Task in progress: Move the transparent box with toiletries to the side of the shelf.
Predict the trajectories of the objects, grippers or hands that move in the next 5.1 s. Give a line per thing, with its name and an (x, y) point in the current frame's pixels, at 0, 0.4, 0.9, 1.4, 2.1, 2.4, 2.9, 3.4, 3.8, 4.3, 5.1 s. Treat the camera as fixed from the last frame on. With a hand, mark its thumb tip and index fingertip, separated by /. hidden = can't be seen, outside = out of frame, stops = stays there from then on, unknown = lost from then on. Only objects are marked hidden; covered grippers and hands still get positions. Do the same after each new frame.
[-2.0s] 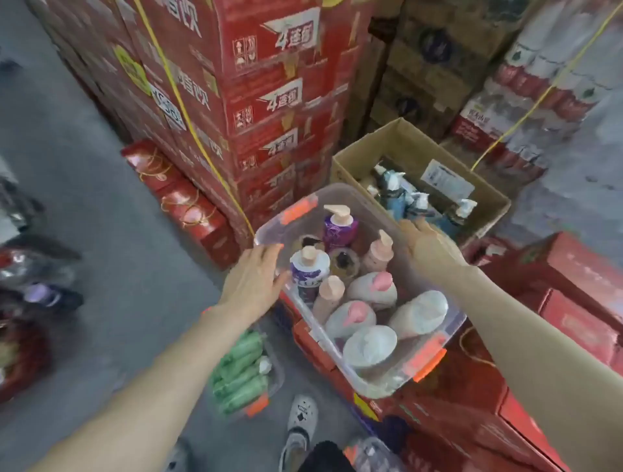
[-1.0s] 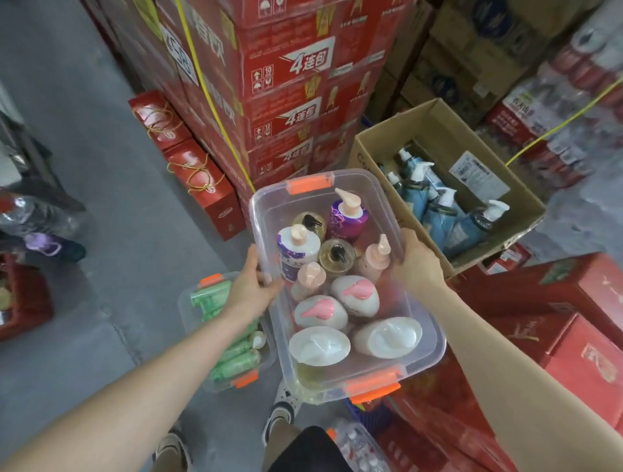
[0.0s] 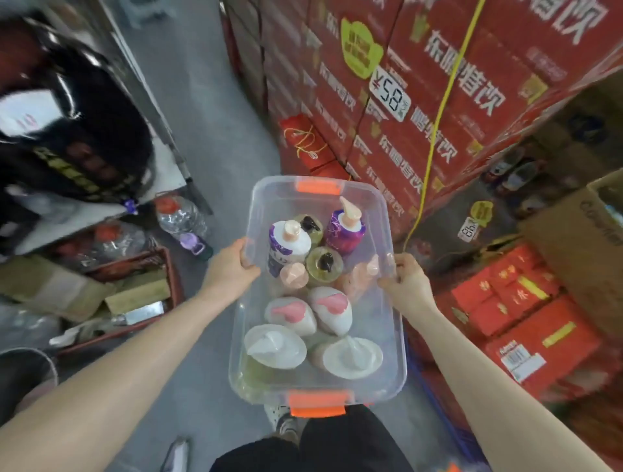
clear plastic box of pump bottles: (318, 292) (265, 177) (231, 56) outside outside outside outside outside outside outside outside
left hand: (257, 266)/(252, 241) (209, 167)/(205, 155) (183, 47)/(180, 39) outside outside outside outside outside outside outside outside
right hand: (380, 275)/(389, 261) (311, 148)/(314, 145) (265, 32)/(271, 31) outside outside outside outside outside outside outside outside

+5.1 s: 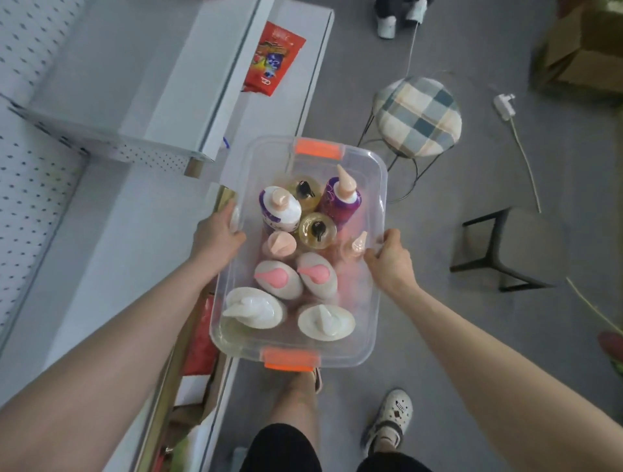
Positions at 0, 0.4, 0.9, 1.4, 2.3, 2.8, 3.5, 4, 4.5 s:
clear plastic box of pump bottles: (302, 253) (298, 243) (306, 251) outside hidden hidden hidden hidden hidden
left hand: (240, 232)/(235, 195) (240, 225)/(239, 191) (247, 267)/(235, 235) outside unknown
right hand: (371, 251)/(380, 244) (364, 243)/(373, 236) (383, 237)/(381, 229) outside unknown

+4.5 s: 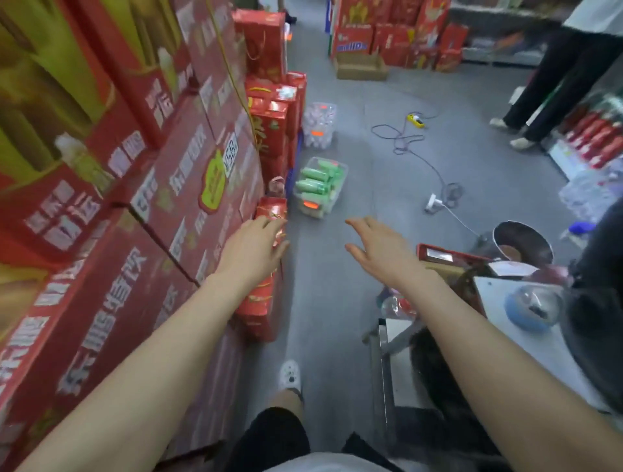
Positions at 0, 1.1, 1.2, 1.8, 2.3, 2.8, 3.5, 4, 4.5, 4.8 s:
clear plastic box of green bottles: (319, 186) (319, 186) (319, 186) (319, 186) (322, 184) (333, 178) (382, 133) (396, 130) (358, 156) (338, 181)
green toiletry bottle: hidden (316, 175) (316, 175) (316, 175) (316, 175) (327, 167) (382, 116) (401, 110) (373, 142) (353, 168)
green toiletry bottle: hidden (321, 171) (321, 171) (321, 171) (321, 171) (331, 161) (392, 113) (414, 110) (379, 144) (353, 171)
green toiletry bottle: hidden (311, 186) (311, 186) (311, 186) (311, 186) (323, 182) (362, 128) (375, 117) (355, 140) (342, 164)
green toiletry bottle: hidden (316, 182) (316, 182) (316, 182) (316, 182) (328, 176) (374, 125) (388, 118) (361, 144) (343, 169)
left hand: (286, 241)/(282, 221) (316, 113)/(313, 110) (315, 119)/(313, 116) (310, 162)/(304, 161) (310, 168)/(303, 170) (319, 161)/(311, 162) (380, 105)/(374, 108) (413, 103)/(417, 107) (394, 137)/(403, 148) (374, 166)/(378, 176)
right hand: (349, 244)/(351, 221) (357, 110)/(358, 107) (355, 116)/(356, 115) (342, 170)/(347, 171) (340, 181)/(341, 182) (353, 173)/(354, 173) (407, 134)/(410, 139) (402, 133)/(402, 138) (341, 158)/(338, 158) (308, 178)/(303, 179)

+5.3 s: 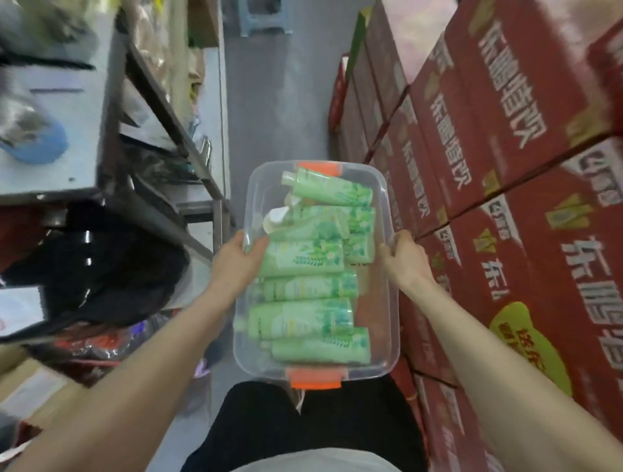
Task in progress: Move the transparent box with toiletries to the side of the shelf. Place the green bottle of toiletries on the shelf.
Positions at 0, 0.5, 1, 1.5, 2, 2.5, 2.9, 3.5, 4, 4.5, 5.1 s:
clear plastic box of green bottles: (317, 272) (307, 113) outside outside outside outside outside stops
green toiletry bottle: (300, 258) (293, 83) outside outside outside outside outside outside outside stops
green toiletry bottle: (311, 229) (301, 63) outside outside outside outside outside outside stops
green toiletry bottle: (297, 319) (294, 127) outside outside outside outside outside outside outside stops
green toiletry bottle: (308, 287) (302, 109) outside outside outside outside outside outside outside stops
left hand: (269, 230)/(248, 235) (265, 55)/(249, 68) outside outside outside outside outside outside outside outside outside
right hand: (386, 244)/(393, 248) (362, 77)/(368, 82) outside outside outside outside outside outside outside outside outside

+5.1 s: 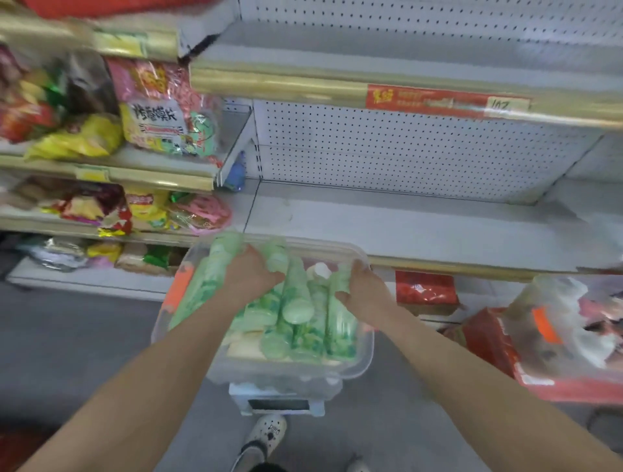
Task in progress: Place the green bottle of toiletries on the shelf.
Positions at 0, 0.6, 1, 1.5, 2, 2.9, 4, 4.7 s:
green toiletry bottle: (267, 287) (244, 281) (217, 272) (206, 207) (214, 62) outside outside (244, 2)
green toiletry bottle: (296, 291) (291, 291) (295, 290) (300, 192) (312, 16) outside outside outside
left hand: (283, 272)/(252, 256) (252, 280)/(238, 280) (229, 267)/(220, 263) (217, 212)/(203, 193) (227, 79)/(207, 55) (243, 1)/outside (253, 38)/(235, 23) (246, 39)/(229, 14)
right hand: (338, 290)/(356, 261) (292, 266)/(309, 271) (278, 285)/(292, 282) (308, 177)/(302, 187) (307, 44)/(323, 33) (285, 22)/outside (253, 10)/outside (295, 4)/outside

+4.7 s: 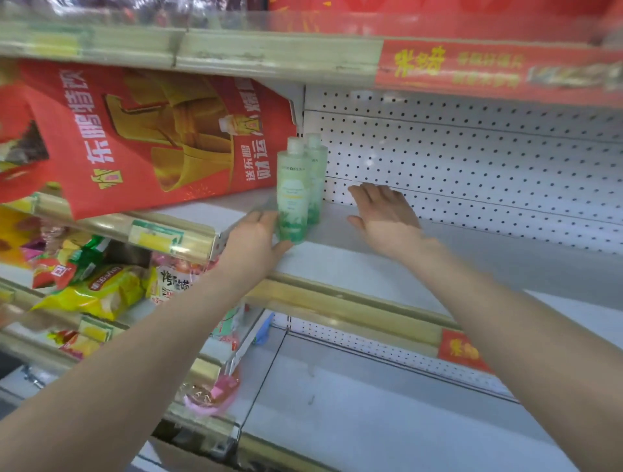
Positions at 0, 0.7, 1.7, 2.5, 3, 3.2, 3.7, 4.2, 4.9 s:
green toiletry bottle: outside outside outside (195, 415) (268, 235) (286, 223) (327, 208) (339, 199) (337, 201)
green toiletry bottle: outside outside outside (317, 361) (363, 209) (353, 205) (358, 184) (361, 181) (360, 179)
left hand: (288, 243)/(276, 216) outside/(201, 442) outside (196, 445)/(202, 376) (281, 239)/(265, 212) (302, 225)/(284, 200) (343, 211)/(324, 190) (348, 213)/(324, 183) (331, 222)/(315, 192)
right hand: (351, 214)/(354, 186) outside outside (291, 358)/(339, 323) (348, 201)/(379, 196) (343, 205)/(364, 198) (348, 191)/(366, 180) (352, 191)/(368, 168) (385, 207)/(392, 178)

